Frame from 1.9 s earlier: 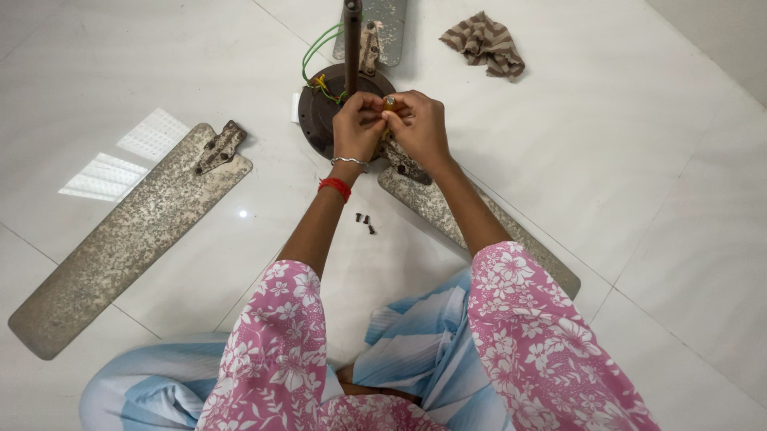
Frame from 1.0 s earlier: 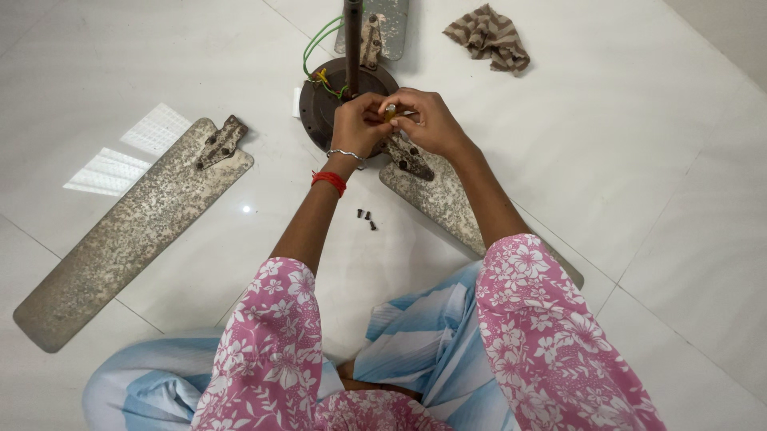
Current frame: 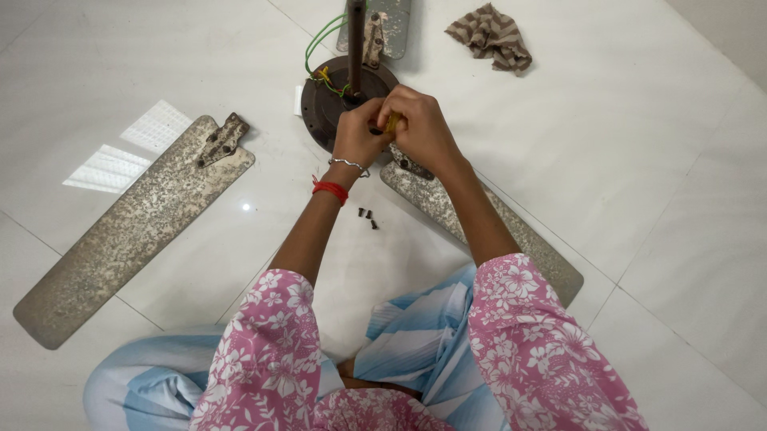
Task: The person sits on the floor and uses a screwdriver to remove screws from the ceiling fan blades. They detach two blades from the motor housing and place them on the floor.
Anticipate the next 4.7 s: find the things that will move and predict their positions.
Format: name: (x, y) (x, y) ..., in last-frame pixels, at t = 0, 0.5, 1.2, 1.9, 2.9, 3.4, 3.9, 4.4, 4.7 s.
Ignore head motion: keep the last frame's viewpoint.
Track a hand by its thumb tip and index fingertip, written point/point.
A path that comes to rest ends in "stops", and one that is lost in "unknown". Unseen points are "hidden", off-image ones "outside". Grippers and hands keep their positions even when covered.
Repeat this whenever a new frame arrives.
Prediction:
yellow-handled screwdriver: (391, 123) (341, 172) hidden hidden hidden hidden hidden hidden hidden
left hand: (396, 131)/(392, 110) (351, 187)/(338, 175) (389, 155)/(382, 134) (392, 161)/(381, 143) stops
right hand: (402, 121)/(383, 120) (390, 147)/(393, 138) (385, 141)/(390, 136) (385, 144)/(386, 141) (383, 139)/(385, 132) (384, 136)/(389, 133) (385, 141)/(382, 126) (384, 131)/(385, 126) (391, 138)/(379, 138)

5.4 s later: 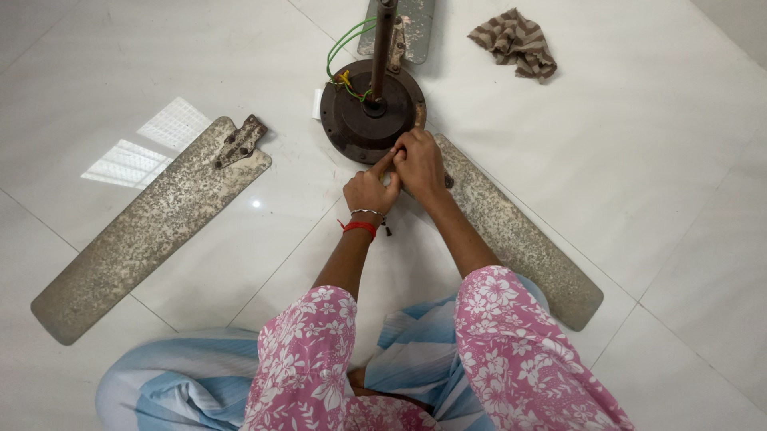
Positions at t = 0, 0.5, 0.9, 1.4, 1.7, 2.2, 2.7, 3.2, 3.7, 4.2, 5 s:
yellow-handled screwdriver: hidden (379, 183) hidden hidden hidden hidden (375, 197) (379, 191) (371, 205) stops
speckled beige fan blade: (503, 232) (503, 232) (503, 232) (503, 232) (503, 232) (503, 232) (503, 232) (503, 232) (515, 235) (525, 230) (451, 215)
small dark screw: hidden hidden hidden hidden hidden hidden (383, 189) (380, 201) (377, 212) stops
left hand: (394, 171)/(395, 151) (389, 179)/(390, 160) (391, 181)/(393, 159) (393, 183)/(391, 157) (393, 183)/(392, 152) (395, 177)/(390, 159) (371, 184)/(376, 170) (377, 192)/(372, 177) (456, 232)/(470, 187) (454, 226)/(480, 201) (405, 225)/(414, 197)
right hand: (402, 150)/(400, 149) (404, 158)/(396, 155) (396, 151)/(395, 143) (404, 152)/(388, 146) (396, 146)/(404, 148) (396, 152)/(392, 155) (381, 191)/(382, 185) (385, 194)/(387, 187) (459, 199)/(496, 168) (454, 247)/(489, 203) (417, 227)/(424, 195)

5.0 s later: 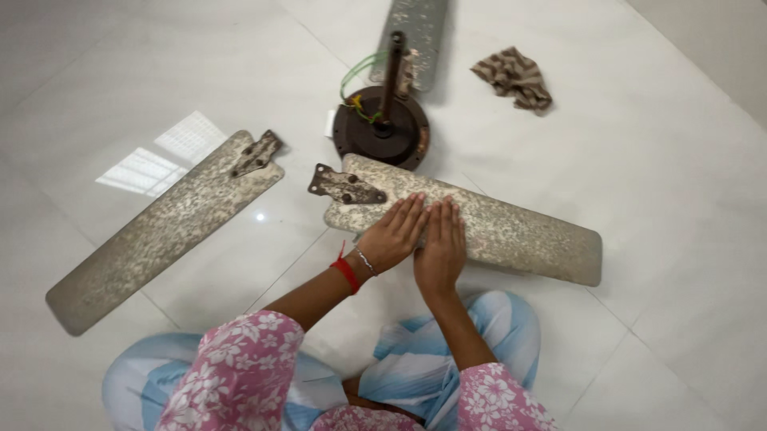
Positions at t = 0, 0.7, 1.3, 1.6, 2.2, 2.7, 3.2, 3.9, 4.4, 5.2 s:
speckled beige fan blade: (460, 224) (164, 208) (173, 197) (175, 192) (158, 203) stops
brown fan motor with downrod: (381, 129) (381, 129) (381, 129) (381, 129) (378, 126) (392, 124) (393, 125) (392, 129) (401, 135) (398, 129)
blue-grey fan blade: (416, 31) (416, 31) (416, 31) (416, 31) outside outside outside (440, 7) (351, 18) (285, 13)
left hand: (417, 231)/(427, 204) (173, 235)/(161, 210) (199, 246)/(171, 213) (206, 241)/(176, 207) (410, 93)/(390, 74) (411, 67)/(404, 59) (394, 111)/(376, 92) (399, 153)/(338, 134) (408, 174)/(367, 172) (314, 68)/(315, 83)
right hand: (429, 233)/(437, 202) (198, 223)/(173, 203) (205, 242)/(181, 211) (231, 226)/(208, 201) (401, 59)/(403, 8) (399, 43)/(411, 35) (427, 70)/(436, 48) (419, 119)/(437, 106) (433, 123)/(444, 108) (370, 172)/(421, 111)

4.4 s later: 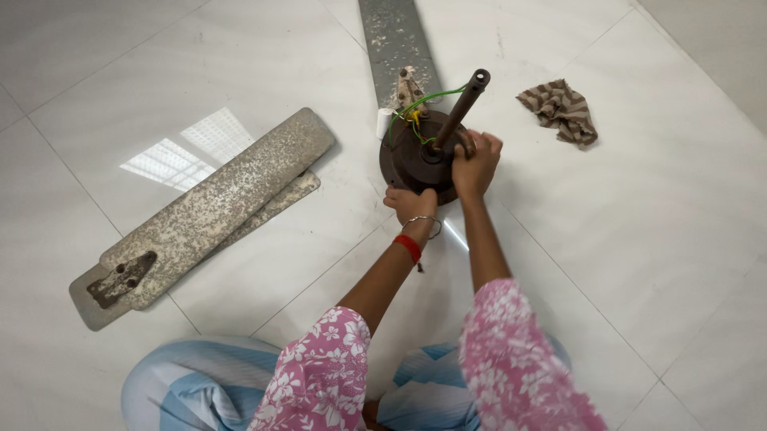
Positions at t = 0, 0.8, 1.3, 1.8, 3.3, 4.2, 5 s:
brown fan motor with downrod: (427, 157) (424, 151) (423, 149) (430, 161) (440, 171) stops
blue-grey fan blade: (393, 42) (330, 31) (299, 40) (247, 126) (269, 252) stops
left hand: (431, 196)/(390, 189) (348, 83)/(346, 97) (329, 92)/(333, 111) (322, 154)/(334, 174) (383, 209)/(372, 177) (387, 217)/(370, 176) (387, 228)/(370, 175)
right hand: (459, 149)/(471, 135) (395, 190)/(451, 137) (402, 195)/(449, 134) (435, 214)/(444, 139) (403, 191)/(400, 181) (412, 194)/(411, 195) (405, 192)/(411, 192)

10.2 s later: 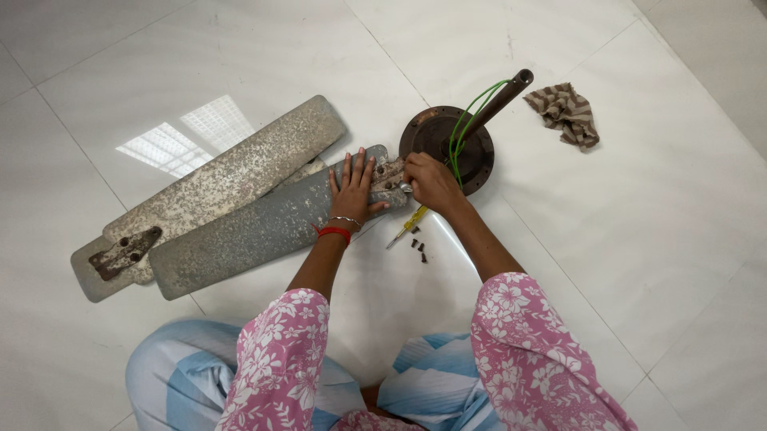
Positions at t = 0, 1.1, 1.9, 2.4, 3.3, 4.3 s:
right hand: (413, 179)/(409, 180) (412, 177)/(406, 164) (404, 173)/(410, 168) (417, 182)/(403, 179) (408, 210)/(406, 206) (404, 157)/(409, 156)

